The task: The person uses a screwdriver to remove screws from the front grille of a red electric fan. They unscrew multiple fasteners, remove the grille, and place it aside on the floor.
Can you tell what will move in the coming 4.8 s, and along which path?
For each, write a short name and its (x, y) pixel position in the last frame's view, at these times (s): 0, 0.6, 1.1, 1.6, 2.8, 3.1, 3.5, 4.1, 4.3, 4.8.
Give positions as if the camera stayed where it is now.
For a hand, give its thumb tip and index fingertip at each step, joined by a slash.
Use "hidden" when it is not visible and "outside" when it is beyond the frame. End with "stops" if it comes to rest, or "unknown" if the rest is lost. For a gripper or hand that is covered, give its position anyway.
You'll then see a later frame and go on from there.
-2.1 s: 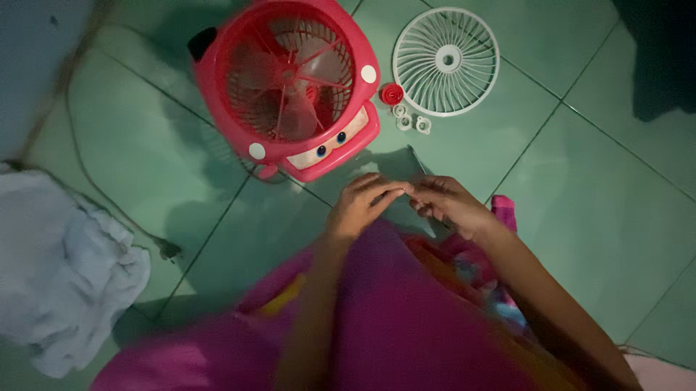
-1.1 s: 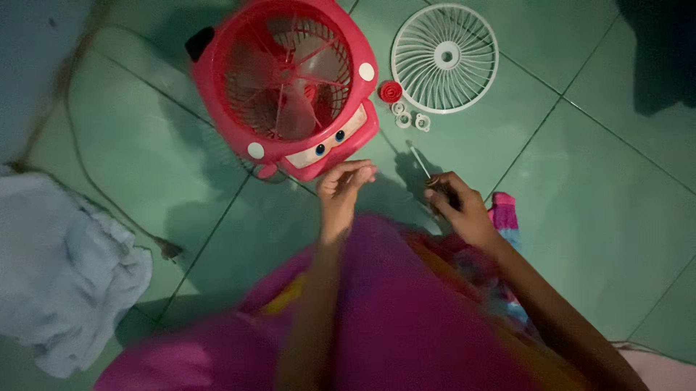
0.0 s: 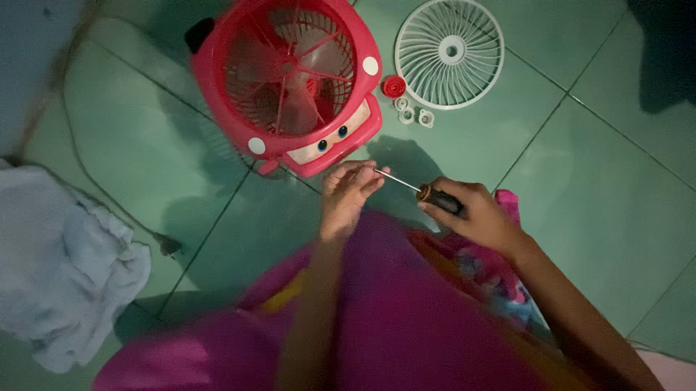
black and yellow screwdriver: (428, 194) (437, 193) (432, 185) (440, 187) stops
small metal screw: (375, 168) (382, 163) (386, 162) (405, 176) (431, 141) (437, 132) (434, 155) (433, 164) (433, 170) hidden
left hand: (366, 170)/(372, 164) (373, 168)/(376, 159) (379, 167)/(382, 158) (399, 181)/(400, 169) (414, 137)/(415, 130) (430, 151)/(427, 134) (422, 159)/(424, 145) (428, 170)/(428, 152) (429, 176)/(428, 160) (440, 191)/(436, 169)
right hand: (422, 211)/(423, 201) (430, 211)/(428, 198) (434, 198)/(444, 180) (419, 175)/(409, 177) (455, 123)/(452, 123) (455, 122)/(446, 119) (450, 151)/(445, 146) (441, 162)/(432, 159) (443, 170)/(433, 171) (460, 173)/(452, 174)

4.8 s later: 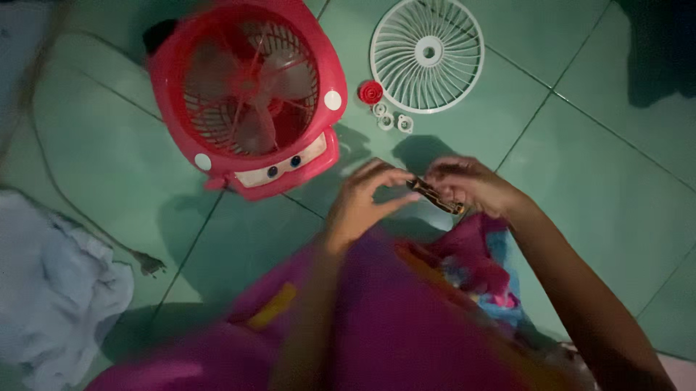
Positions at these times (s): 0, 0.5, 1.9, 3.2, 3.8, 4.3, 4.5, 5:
red electric fan: (250, 96) (250, 96) (235, 100) (194, 187) (215, 197) (218, 215) (215, 206) (217, 198)
left hand: (413, 198)/(406, 176) (273, 161)/(267, 153) (178, 122)/(125, 104) (140, 235)/(11, 245) (178, 227)/(138, 235) (186, 237)/(158, 242) (183, 230)/(151, 237) (190, 231)/(139, 231)
right hand: (434, 176)/(427, 177) (417, 132)/(423, 126) (404, 184)/(409, 162) (301, 218)/(297, 185) (340, 210)/(338, 194) (323, 223)/(320, 176) (322, 215)/(314, 171) (327, 200)/(312, 165)

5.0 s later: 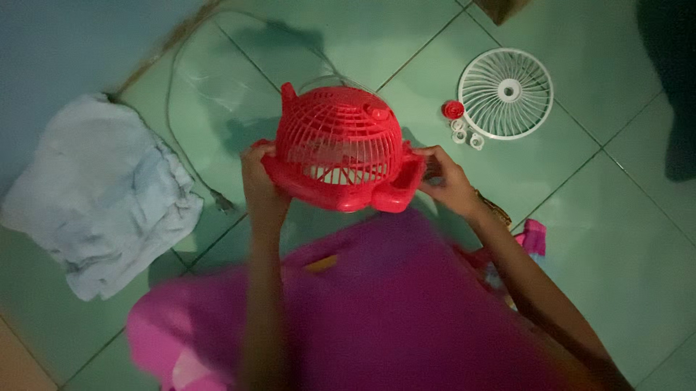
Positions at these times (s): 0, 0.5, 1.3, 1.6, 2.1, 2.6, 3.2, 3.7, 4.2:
red electric fan: (339, 148) (356, 128) (310, 145) (381, 150) (342, 150) (370, 149) (368, 148) (361, 158) (350, 149)
left hand: (303, 168)/(274, 150) (337, 163)/(299, 144) (309, 146)/(262, 134) (371, 192)/(347, 158) (389, 200)/(384, 173) (332, 135)/(306, 118) (337, 150)/(341, 153) (334, 142)/(336, 134) (289, 85)/(301, 74)
right hand: (412, 185)/(412, 152) (429, 157)/(434, 129) (402, 163)/(385, 162) (435, 133)/(408, 150) (402, 146)/(378, 139) (436, 147)/(417, 152) (429, 157)/(435, 151) (431, 170)/(443, 150) (361, 164)/(387, 100)

